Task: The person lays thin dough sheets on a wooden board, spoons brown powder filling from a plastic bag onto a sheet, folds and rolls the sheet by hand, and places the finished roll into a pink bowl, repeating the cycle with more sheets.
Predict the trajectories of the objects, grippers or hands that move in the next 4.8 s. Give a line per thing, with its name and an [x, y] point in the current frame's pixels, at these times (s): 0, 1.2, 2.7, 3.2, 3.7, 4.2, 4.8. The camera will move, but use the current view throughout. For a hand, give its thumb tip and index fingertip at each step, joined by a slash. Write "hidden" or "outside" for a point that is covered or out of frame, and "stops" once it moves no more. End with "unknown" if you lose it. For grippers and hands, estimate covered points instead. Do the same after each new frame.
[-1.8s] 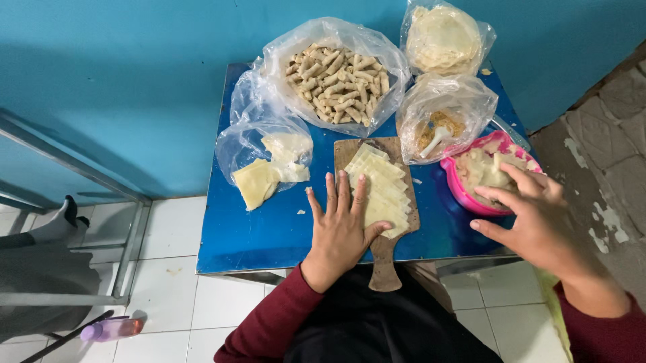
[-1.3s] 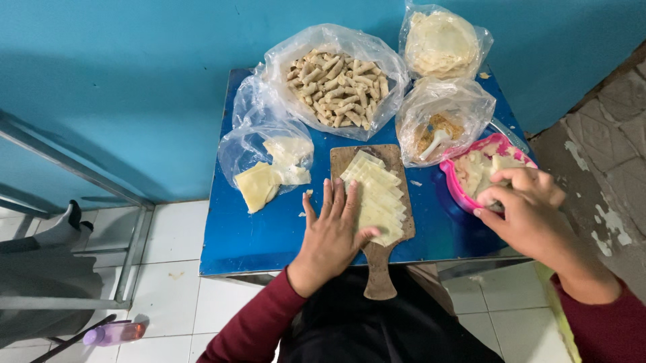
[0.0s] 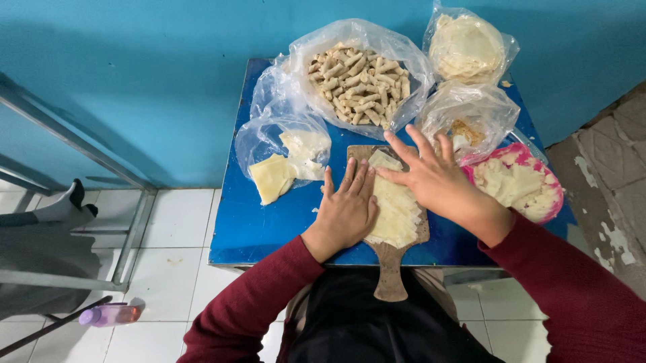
right hand: [421, 172]/[380, 166] [410, 177]/[374, 165] [407, 214]/[374, 203] [415, 216]/[383, 204] [424, 235]/[396, 223] [431, 246]/[414, 220] [422, 274]/[409, 229]

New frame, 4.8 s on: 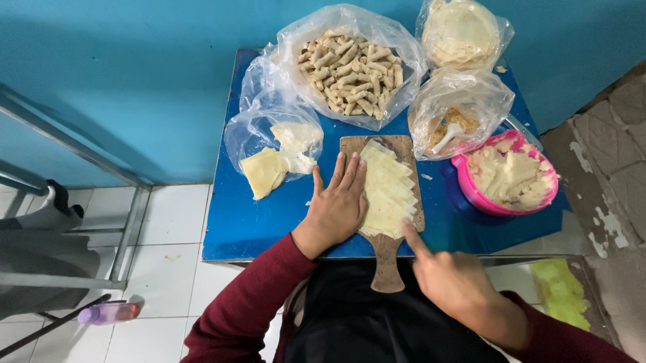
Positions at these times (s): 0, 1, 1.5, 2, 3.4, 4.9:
small white plastic spoon: [449, 135] hidden hidden [476, 112] [460, 129] [392, 214]
left hand: [362, 196]/[360, 161] [361, 187]/[358, 153] [430, 119]/[433, 96] [459, 103]/[444, 78] [402, 133]/[421, 104] [362, 217]/[355, 214]
right hand: [418, 264]/[404, 218] [444, 149]/[432, 151] [477, 102]/[489, 94] [469, 98]/[475, 101] [470, 112]/[472, 113] [410, 236]/[408, 223]

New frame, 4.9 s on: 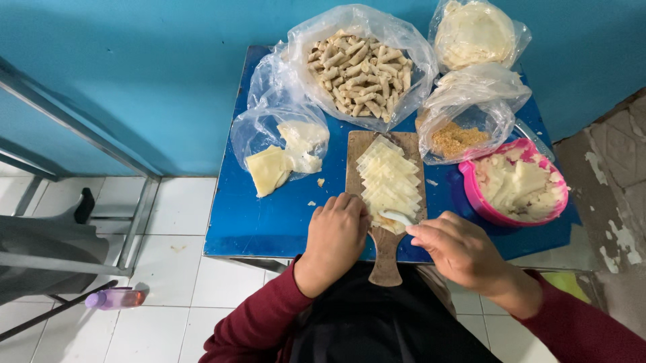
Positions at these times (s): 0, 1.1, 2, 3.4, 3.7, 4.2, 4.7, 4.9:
small white plastic spoon: [398, 217] [494, 122] [460, 147] [465, 125] stops
left hand: [368, 218]/[360, 215] [372, 216]/[359, 212] [376, 216]/[373, 204] [385, 219]/[392, 200] [383, 222]/[386, 216] [387, 221]/[382, 215] [381, 213]/[382, 210] [381, 221]/[380, 213]
right hand: [415, 241]/[413, 227] [528, 109]/[521, 109] [488, 167]/[477, 160] [416, 216]/[419, 200] [412, 216]/[411, 204] [397, 217]/[401, 214] [397, 217]/[400, 208] [395, 220]/[397, 213]

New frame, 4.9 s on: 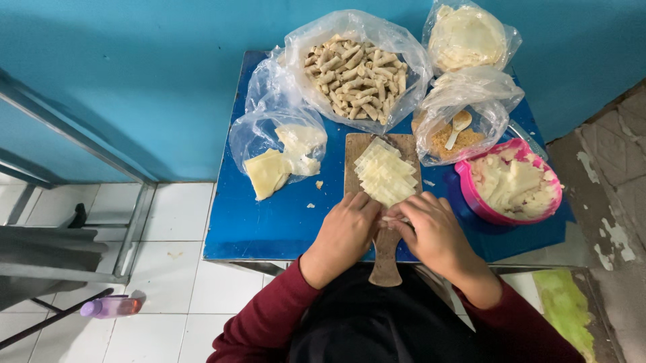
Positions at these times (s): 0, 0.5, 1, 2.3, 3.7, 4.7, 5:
small white plastic spoon: [457, 127] [457, 127] [457, 127] [457, 127] [452, 142] [467, 114] [466, 117]
thin square dough sheet: [388, 215] [386, 206] [384, 203] [399, 195] hidden hidden hidden
left hand: [378, 223]/[377, 215] [372, 211]/[378, 207] [369, 210]/[374, 203] [374, 206]/[367, 197] [370, 207]/[364, 203] stops
right hand: [392, 222]/[393, 215] [391, 211]/[392, 204] [388, 206]/[389, 200] [403, 190]/[406, 192] [463, 136]/[454, 135] [478, 107]/[475, 92] [472, 108]/[473, 104]

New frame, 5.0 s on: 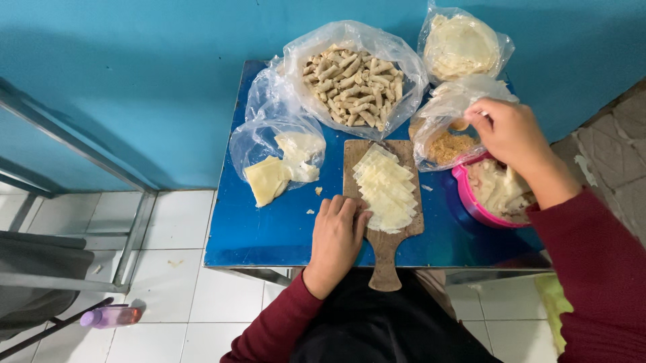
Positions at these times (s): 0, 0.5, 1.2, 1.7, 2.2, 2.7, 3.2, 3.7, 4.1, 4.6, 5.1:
small white plastic spoon: [462, 123] [463, 128] [411, 191] [406, 196] [469, 137] [478, 132] [401, 202] [463, 137] [458, 145] stops
left hand: [368, 212]/[361, 208] [365, 212]/[361, 210] [365, 217]/[355, 213] [367, 218]/[360, 217] [369, 218]/[363, 215] [373, 215]/[368, 210] [372, 217]/[368, 210] [375, 215]/[373, 207] [382, 214]/[383, 203] [384, 218]/[389, 194] [386, 217]/[392, 194]
right hand: [468, 114]/[469, 110] [490, 113]/[485, 114] [441, 174]/[431, 177] [438, 215]/[426, 206] [490, 118]/[487, 122] [510, 117]/[502, 120] [431, 198]/[424, 197] [476, 150]/[476, 151] [418, 200]/[424, 190] [403, 218]/[408, 207] [406, 215]/[408, 205]

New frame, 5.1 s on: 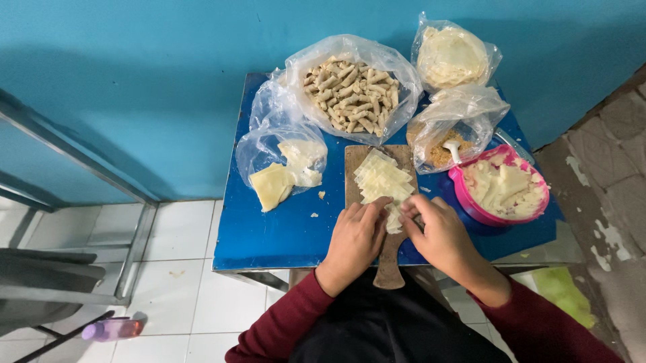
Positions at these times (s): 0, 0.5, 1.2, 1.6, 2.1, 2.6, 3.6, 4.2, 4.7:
thin square dough sheet: [394, 215] [391, 216] [386, 218] [384, 214] [381, 211] [381, 202] [377, 193] [380, 180] hidden
left hand: [385, 221]/[389, 198] [383, 225]/[385, 216] [383, 225]/[377, 215] [378, 211]/[372, 210] [376, 218]/[375, 211] [372, 205]/[375, 202] [370, 204]/[369, 196] [370, 200]/[364, 185] [363, 180]/[363, 178]
right hand: [404, 219]/[405, 209] [400, 222]/[399, 205] [394, 215]/[394, 213] [389, 218]/[395, 215] [388, 220]/[388, 212] [386, 206]/[386, 200] [388, 196]/[383, 190] [391, 181]/[387, 165] [470, 164]/[451, 141]

